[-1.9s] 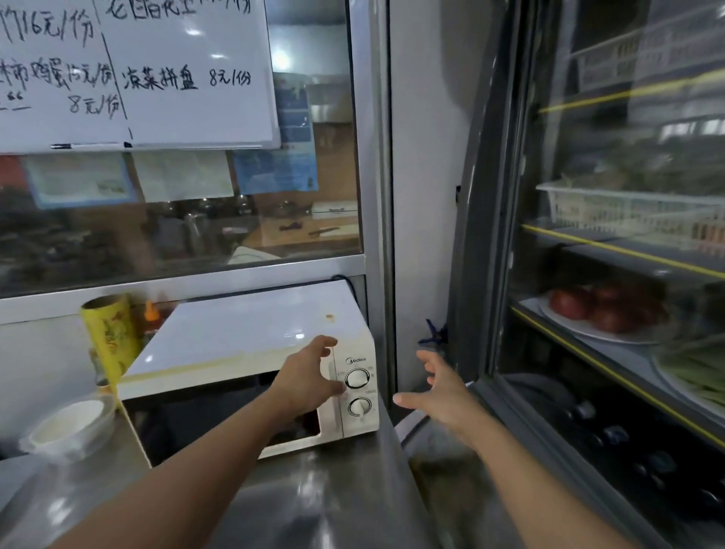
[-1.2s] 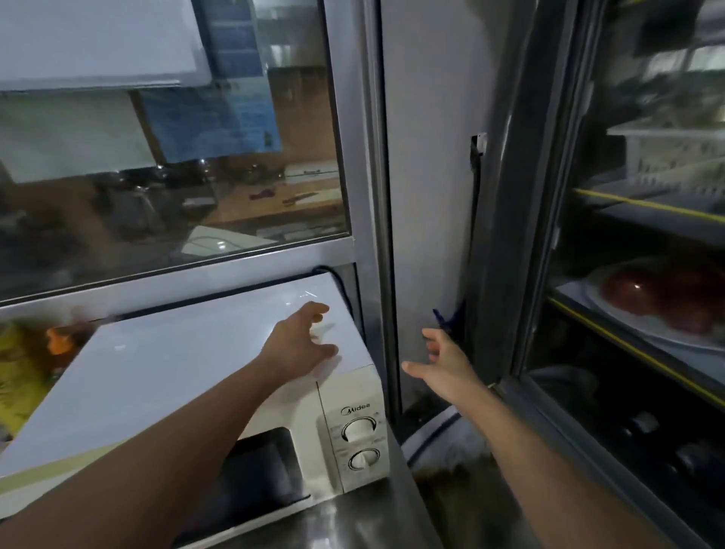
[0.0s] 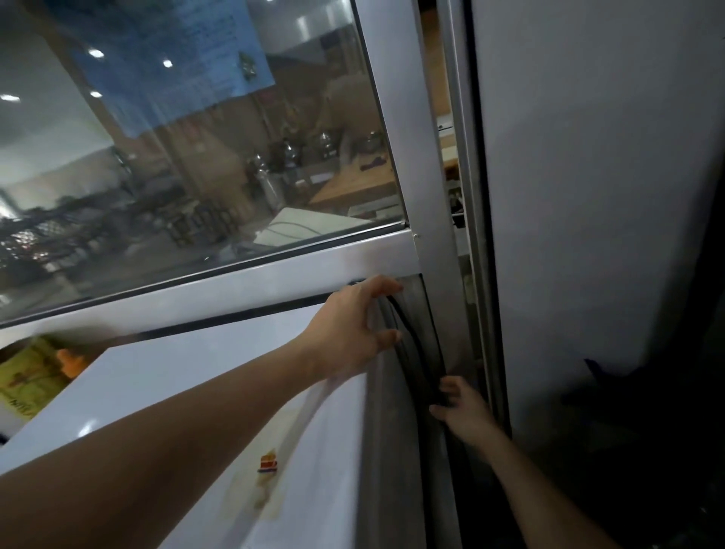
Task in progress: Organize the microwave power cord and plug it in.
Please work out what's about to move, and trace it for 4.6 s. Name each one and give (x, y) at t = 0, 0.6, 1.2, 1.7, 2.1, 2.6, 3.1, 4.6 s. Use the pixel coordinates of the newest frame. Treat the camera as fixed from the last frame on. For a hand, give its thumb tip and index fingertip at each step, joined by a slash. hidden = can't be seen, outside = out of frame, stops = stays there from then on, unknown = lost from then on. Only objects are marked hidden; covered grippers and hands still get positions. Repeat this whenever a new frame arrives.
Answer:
black microwave power cord: (415, 343) (444, 353) (523, 343) (512, 288) (531, 231) (612, 78) hidden outside
left hand: (398, 330)/(398, 282) (403, 339)/(408, 283) (456, 361)/(464, 291) (480, 283)/(483, 280) (398, 209)/(394, 212) (433, 141)/(444, 134) outside (440, 189)/(424, 221)
right hand: (427, 412)/(437, 385) (481, 446)/(476, 423) (572, 400)/(553, 368) (586, 313)/(532, 278) (522, 416)/(526, 344) outside unknown

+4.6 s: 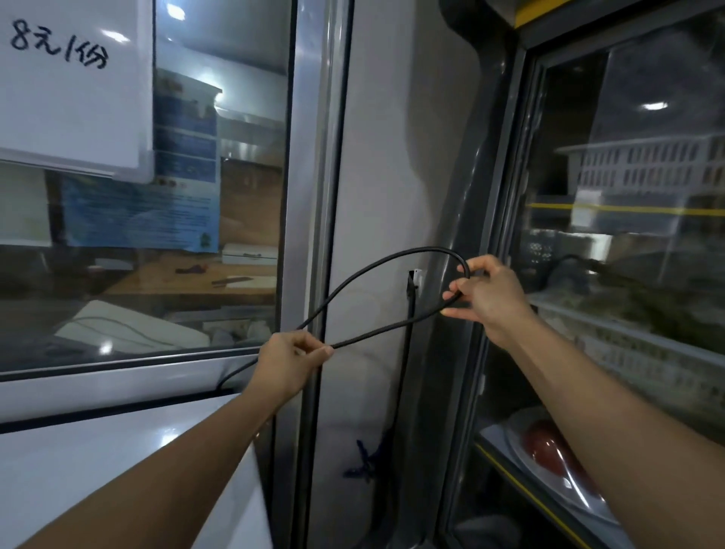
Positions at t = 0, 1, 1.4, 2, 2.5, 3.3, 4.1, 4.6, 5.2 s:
black microwave power cord: (391, 289) (393, 324) (358, 338) (352, 370) (307, 365) (298, 353) (304, 380) (290, 379) (292, 375)
left hand: (331, 347)/(326, 357) (324, 336)/(323, 331) (321, 338)/(322, 331) (302, 354)/(303, 351) (293, 351)/(291, 350) (244, 373)/(243, 371) (243, 376)/(245, 357) (231, 371)/(240, 361) (237, 369)/(241, 354)
right hand: (458, 280)/(457, 270) (440, 335)/(449, 300) (374, 315)/(368, 305) (382, 350)/(384, 320) (298, 372)/(321, 350) (313, 364)/(310, 374) (306, 392)/(310, 393) (296, 385)/(300, 388) (302, 382)/(305, 389)

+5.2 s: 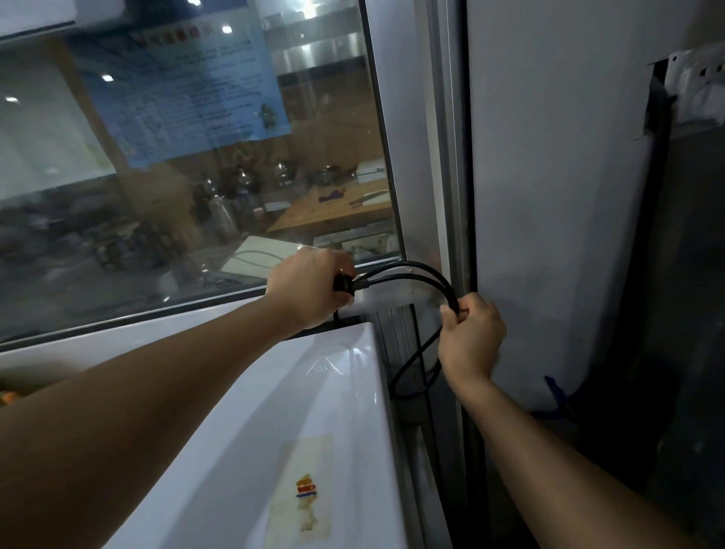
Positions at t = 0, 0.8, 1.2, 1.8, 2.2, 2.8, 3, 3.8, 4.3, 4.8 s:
black microwave power cord: (431, 297) (444, 295) (434, 304) (430, 333) (416, 320) (395, 323) (408, 317) (396, 324) stops
left hand: (349, 294)/(353, 274) (361, 286)/(365, 265) (360, 288)/(383, 271) (372, 289)/(391, 280) (348, 284)/(362, 276) (310, 305)/(322, 297) (310, 303)/(322, 295) (309, 315)/(319, 308) (312, 324)/(317, 309) (313, 334)/(308, 315)
right hand: (449, 305)/(454, 315) (468, 302)/(476, 310) (445, 319)/(452, 329) (435, 355)/(424, 347) (441, 348)/(436, 359) (420, 379)/(425, 396) (442, 343)/(449, 339) (414, 380)/(410, 377) (419, 379)/(417, 366) (417, 384)/(420, 354)

